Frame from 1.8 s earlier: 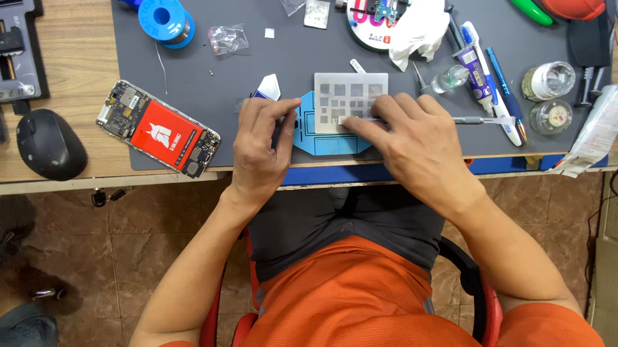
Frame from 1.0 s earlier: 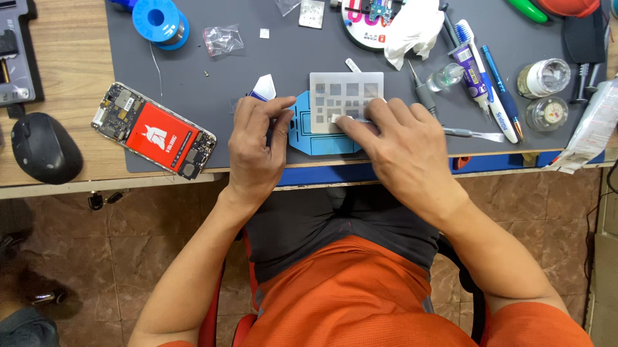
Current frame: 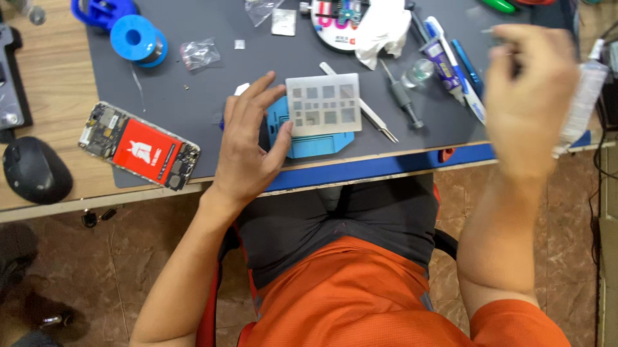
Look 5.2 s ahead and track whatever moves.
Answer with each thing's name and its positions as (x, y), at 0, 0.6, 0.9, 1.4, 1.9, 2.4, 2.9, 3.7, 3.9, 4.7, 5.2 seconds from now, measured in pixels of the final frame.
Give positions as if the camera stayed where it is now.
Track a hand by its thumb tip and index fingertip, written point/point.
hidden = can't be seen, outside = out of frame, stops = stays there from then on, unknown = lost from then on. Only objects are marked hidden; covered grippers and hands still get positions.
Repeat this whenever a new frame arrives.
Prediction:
metal reballing stencil: (323, 104) (322, 107) (321, 108) (316, 94) (299, 132) (295, 132) (288, 119) (302, 112) (301, 112) (312, 119) (315, 123)
double-ended metal spatula: (502, 37) (484, 66) stops
left hand: (288, 121)/(282, 90) (255, 124)/(259, 144) (243, 118)/(252, 121) (278, 125)/(274, 109) (284, 127)/(275, 107) (283, 125)/(272, 108) (280, 124)/(276, 108) (282, 121)/(282, 105) (271, 117)/(281, 104) (255, 106)/(258, 102) (304, 127)/(297, 114)
right hand: (505, 52)/(496, 30) (327, 137)/(324, 97) (353, 135)/(336, 108) (365, 97)/(355, 91) (336, 145)/(318, 146) (325, 148)/(311, 148) (302, 162)/(291, 154) (297, 172)/(285, 155) (296, 172)/(286, 155) (330, 112)/(340, 79) (329, 116)/(337, 95)

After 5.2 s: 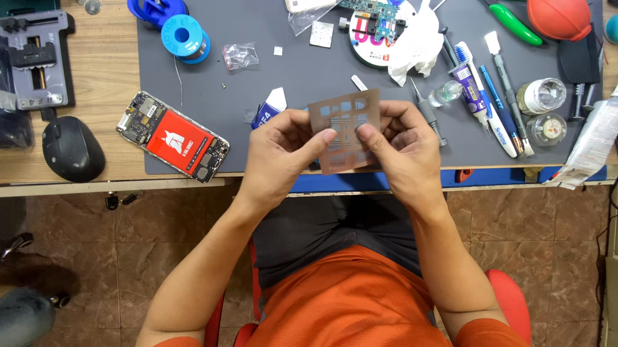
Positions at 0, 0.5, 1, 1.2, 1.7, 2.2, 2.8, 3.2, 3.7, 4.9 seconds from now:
metal reballing stencil: (347, 131) (360, 115) (352, 96) (353, 100) (359, 110) (373, 115) (333, 139) (288, 123) (251, 122) (270, 158)
left hand: (335, 134)/(330, 121) (261, 84)/(283, 124) (354, 81)/(361, 90) (351, 85)/(353, 87) (345, 86)/(342, 95) (268, 61)/(295, 109) (334, 115)/(348, 105) (282, 104)/(295, 90) (238, 98)/(240, 79) (266, 139)/(274, 131)
right hand: (361, 125)/(370, 107) (375, 109)/(386, 93) (368, 93)/(380, 76) (369, 96)/(381, 81) (374, 109)/(389, 94) (392, 112)/(405, 102) (453, 116)/(437, 147) (400, 137)/(395, 131) (311, 185)/(318, 135) (416, 64)/(441, 24)

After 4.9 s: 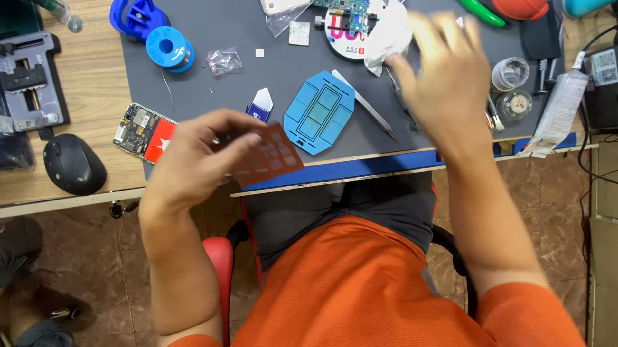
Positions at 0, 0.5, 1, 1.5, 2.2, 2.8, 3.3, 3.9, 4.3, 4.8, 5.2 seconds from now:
metal reballing stencil: (263, 155) (295, 183) (293, 181) (255, 155) (307, 131) (308, 136) (307, 136) (308, 137) (308, 137) (324, 143) (322, 147)
blue octagonal silicone pad: (320, 112) (315, 111) (316, 110) (314, 122) (319, 118) (319, 118) (319, 118) (319, 119) (319, 120) (336, 129) (334, 129)
crumpled white tissue: (389, 37) (312, 105) (360, 52) (406, 26) stops
left hand: (257, 138)/(264, 130) (299, 172)/(310, 173) (296, 170)/(307, 174) (248, 138)/(255, 125) (316, 156)/(312, 100) (309, 163)/(304, 124) (303, 163)/(305, 135) (334, 170)/(315, 124) (322, 163)/(313, 121) (337, 175)/(331, 124) (330, 174)/(326, 129)
right hand: (390, 56)/(408, 18) (318, 120)/(315, 121) (379, 46)/(363, 43) (314, 164)/(307, 84) (327, 163)/(334, 124) (332, 154)/(331, 133) (332, 154)/(329, 141) (353, 141)/(352, 121) (369, 138)/(369, 113) (376, 146)/(381, 116) (358, 153)/(352, 107)

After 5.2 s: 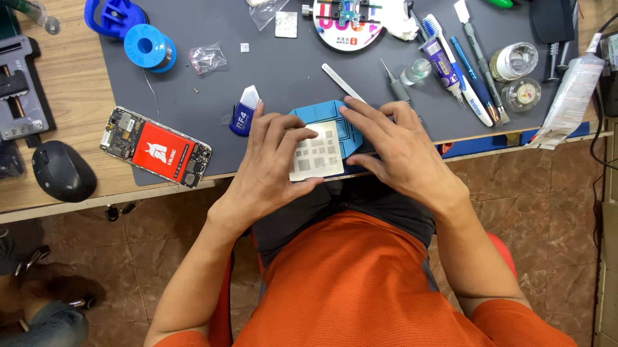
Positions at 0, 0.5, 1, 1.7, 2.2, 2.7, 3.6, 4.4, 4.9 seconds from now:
metal reballing stencil: (311, 151) (308, 138) (307, 139) (308, 139) (307, 140) (307, 140) (314, 126) (310, 142) (308, 139)
blue octagonal silicone pad: (323, 132) (319, 124) (319, 124) (319, 125) (318, 124) (318, 124) (319, 124) (316, 125) (315, 121)
silver tweezers: (359, 99) (359, 99) (359, 99) (359, 99) (359, 99) (353, 88) stops
left hand: (321, 178)/(314, 133) (320, 165)/(308, 131) (319, 166)/(313, 128) (323, 163)/(310, 129) (327, 167)/(316, 126) (327, 171)/(310, 126) (312, 139)/(311, 125) (325, 169)/(313, 133) (324, 164)/(314, 123)
right hand: (349, 156)/(340, 110) (345, 149)/(341, 105) (344, 148)/(340, 103) (344, 149)/(342, 107) (357, 137)/(353, 97) (361, 99)/(354, 93) (347, 130)/(347, 110) (352, 126)/(347, 108) (350, 138)/(343, 115)

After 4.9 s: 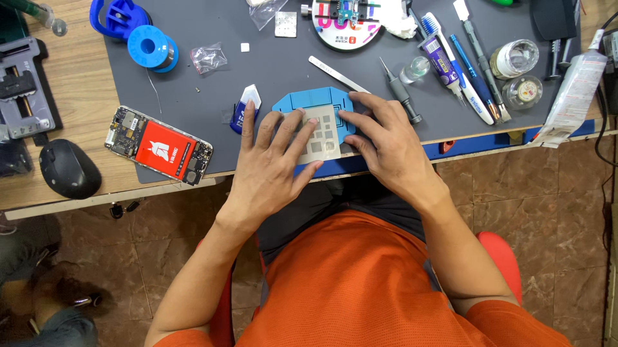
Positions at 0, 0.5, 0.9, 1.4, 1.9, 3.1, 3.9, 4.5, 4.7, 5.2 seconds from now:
double-ended metal spatula: (482, 60) (482, 60) (482, 60) (482, 60) (482, 60) (575, 70) (380, 168) (366, 171) (368, 172) (371, 171)
left hand: (323, 162)/(312, 120) (326, 162)/(312, 120) (331, 167)/(312, 122) (333, 164)/(318, 123) (337, 165)/(319, 124) (332, 162)/(317, 130) (324, 161)/(313, 125) stops
right hand: (348, 135)/(341, 112) (348, 137)/(341, 113) (353, 140)/(348, 114) (444, 102)/(439, 96) (532, 37)/(528, 28) (609, 60)/outside (351, 146)/(349, 135) (336, 146)/(334, 141) stops

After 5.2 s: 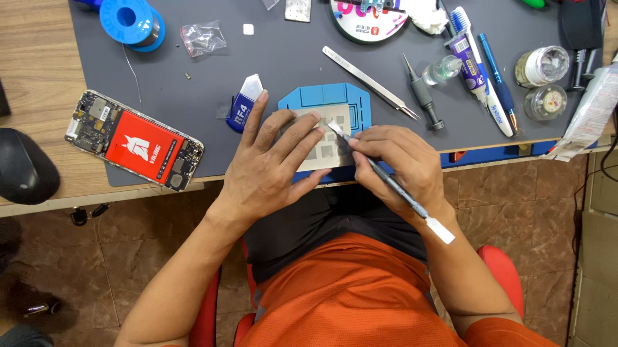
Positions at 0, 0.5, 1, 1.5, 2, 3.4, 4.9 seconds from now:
double-ended metal spatula: (390, 181) (381, 182) (381, 189) (381, 191) (381, 182) (396, 178) (407, 171)
right hand: (356, 149)/(355, 147) (351, 147)/(350, 146) (355, 164)/(351, 147) (354, 158)/(347, 148) (350, 152)/(345, 141) (355, 154)/(348, 141) (357, 153)/(346, 140)

